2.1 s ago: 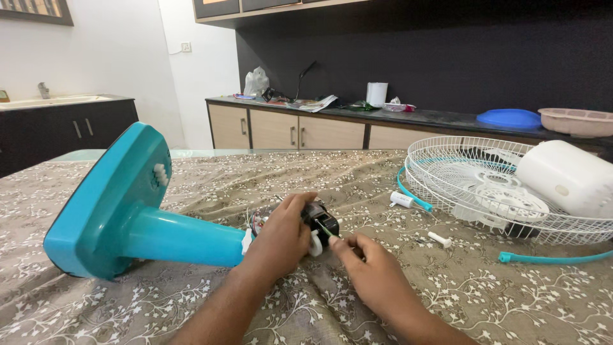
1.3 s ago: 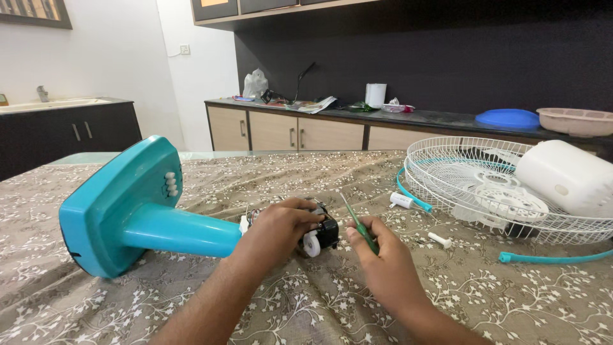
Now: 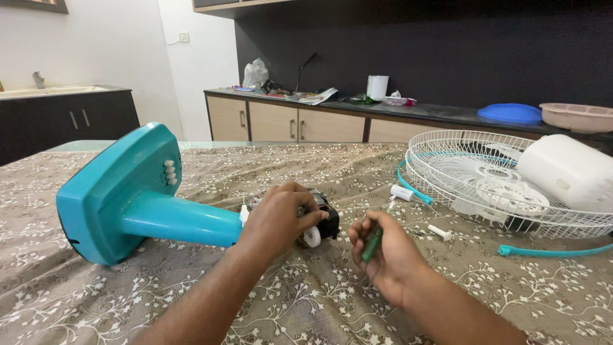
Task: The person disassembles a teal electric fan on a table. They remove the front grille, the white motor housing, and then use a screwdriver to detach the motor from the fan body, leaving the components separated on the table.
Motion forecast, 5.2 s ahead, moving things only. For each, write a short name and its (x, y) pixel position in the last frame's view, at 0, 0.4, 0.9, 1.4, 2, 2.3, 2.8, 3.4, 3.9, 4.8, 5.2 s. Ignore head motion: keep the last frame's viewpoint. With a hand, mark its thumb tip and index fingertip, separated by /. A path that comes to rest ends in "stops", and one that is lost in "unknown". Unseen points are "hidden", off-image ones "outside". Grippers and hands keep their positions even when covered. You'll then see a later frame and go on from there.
teal fan body with motor: (165, 213) (163, 214) (163, 214) (163, 214) (168, 214) (177, 202) (208, 179) (271, 152) (296, 167) (286, 166) (285, 165)
green screwdriver: (372, 241) (369, 238) (413, 218) (403, 212) (339, 210) (346, 217) (351, 221) (340, 232) (315, 245) (328, 218) (319, 249)
left hand: (326, 218)/(314, 213) (360, 223)/(355, 203) (309, 183)/(297, 175) (295, 229)/(284, 213) (216, 223)/(226, 240) (225, 206)/(226, 215) (230, 192)/(237, 199) (258, 161)/(276, 175) (275, 165)/(290, 182) (287, 236)/(288, 204) (281, 240)/(280, 209)
right hand: (371, 213)/(366, 226) (374, 221)/(363, 224) (408, 221)/(417, 224) (400, 215)/(402, 209) (334, 212)/(341, 212) (340, 217)/(339, 220) (337, 218)/(334, 219) (321, 236)/(328, 224) (303, 252)/(311, 240) (324, 211)/(315, 201) (313, 221)/(304, 230)

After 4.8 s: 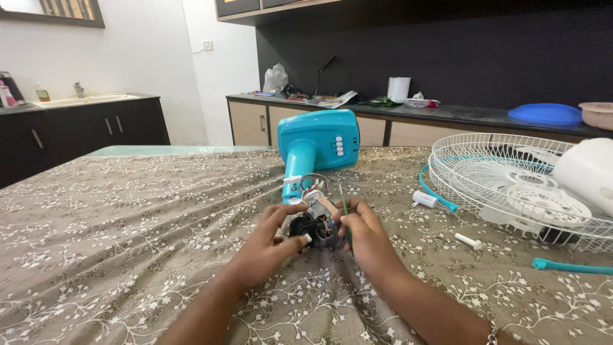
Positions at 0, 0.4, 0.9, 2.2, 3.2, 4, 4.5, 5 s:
green screwdriver: (347, 222) (337, 253) (324, 291) (327, 282) (314, 260) (328, 291) (317, 256) (316, 258)
left hand: (305, 240)/(306, 208) (300, 245)/(298, 213) (296, 237)/(299, 215) stops
right hand: (342, 215)/(333, 206) (331, 226)/(322, 234) (316, 267)/(305, 279) (325, 265)/(307, 276) (315, 269)/(314, 273) (315, 266)/(307, 274) (321, 267)/(320, 266) (315, 263)/(309, 277)

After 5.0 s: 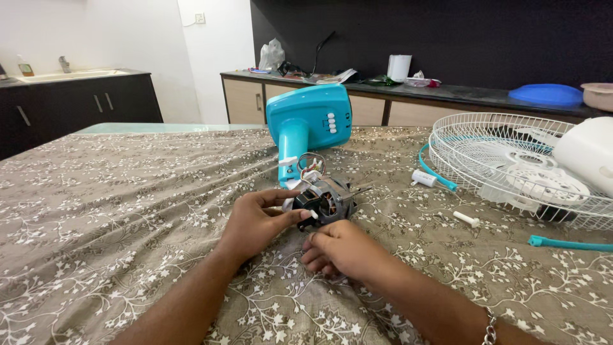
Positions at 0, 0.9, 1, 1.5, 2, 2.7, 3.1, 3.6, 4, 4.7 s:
green screwdriver: (314, 233) (316, 236) (313, 233) (315, 232) (317, 229) (317, 229) (319, 233) (320, 236) (318, 238) (337, 263)
right hand: (313, 237)/(307, 251) (314, 237)/(309, 252) (310, 240)/(310, 253) (315, 235)/(307, 251) (326, 241)/(325, 243) (319, 238)/(324, 237) (314, 233)/(313, 246) (314, 239)/(322, 245) (313, 243)/(319, 234) (316, 236)/(308, 253)

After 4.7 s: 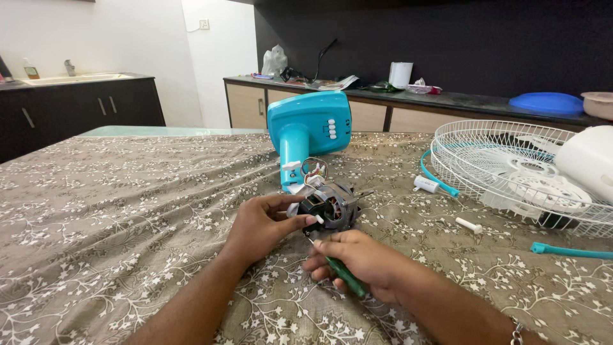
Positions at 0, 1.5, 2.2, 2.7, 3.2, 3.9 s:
green screwdriver: (340, 269) (341, 269) (323, 240) (330, 233) (332, 231) (327, 228)
left hand: (309, 223)/(302, 199) (310, 223)/(301, 200) (312, 223)/(304, 200) (303, 213)/(304, 202) (302, 209)/(306, 201) (309, 220)/(302, 204)
right hand: (319, 242)/(311, 259) (321, 239)/(313, 250) (310, 244)/(314, 251) (312, 235)/(313, 251) (309, 235)/(311, 248) (313, 234)/(316, 247)

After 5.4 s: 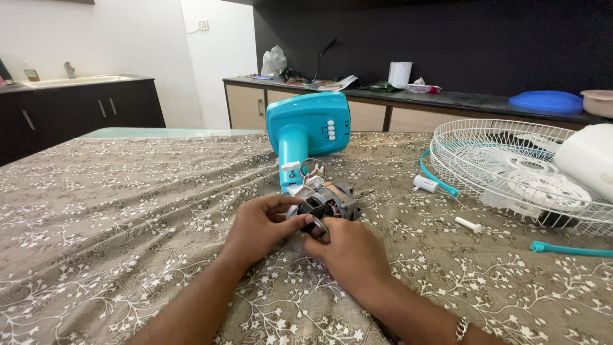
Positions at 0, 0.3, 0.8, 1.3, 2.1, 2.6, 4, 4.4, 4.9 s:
green screwdriver: (322, 226) (322, 225) (320, 231) (325, 227) (324, 232) (329, 226) (469, 208) (471, 204) (347, 213)
left hand: (304, 220)/(301, 203) (304, 222)/(300, 205) (304, 221)/(300, 206) (305, 218)/(301, 202) (307, 220)/(300, 204) (306, 220)/(300, 204) (306, 229)/(313, 204) (297, 237)/(316, 205) (301, 239)/(314, 206)
right hand: (305, 240)/(318, 239) (307, 243)/(317, 246) (303, 244)/(320, 244) (305, 239)/(309, 243) (307, 244)/(321, 244) (308, 243)/(314, 239) (457, 224)/(448, 217) (446, 216)/(450, 212) (336, 232)/(334, 212)

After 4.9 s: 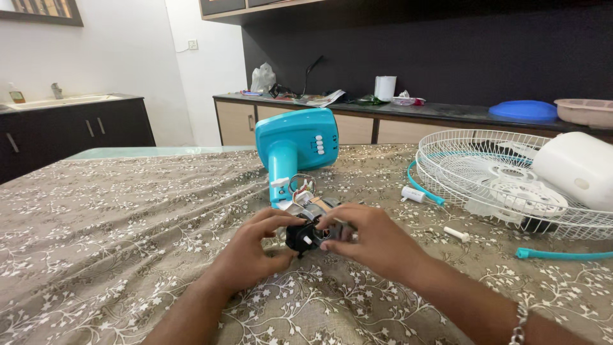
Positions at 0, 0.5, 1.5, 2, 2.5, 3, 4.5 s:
green screwdriver: (335, 228) (318, 239) hidden hidden (456, 190) (444, 199) (350, 213)
black gearbox cover plate: (305, 239) (297, 240) (309, 243) (314, 250) (421, 205) (426, 222) (426, 225)
white plastic gear shaft: (307, 241) (307, 241) (307, 241) (307, 241) (307, 241) (307, 241) (313, 207)
left hand: (290, 256)/(303, 222) (284, 244)/(292, 219) (300, 252)/(299, 223) (302, 255)/(302, 231) (308, 248)/(305, 238) (303, 250)/(288, 217) (314, 233)/(304, 201)
right hand: (325, 248)/(323, 228) (304, 256)/(301, 229) (316, 251)/(301, 219) (319, 262)/(313, 244) (426, 205)/(435, 201) (423, 213)/(438, 208) (338, 215)/(331, 226)

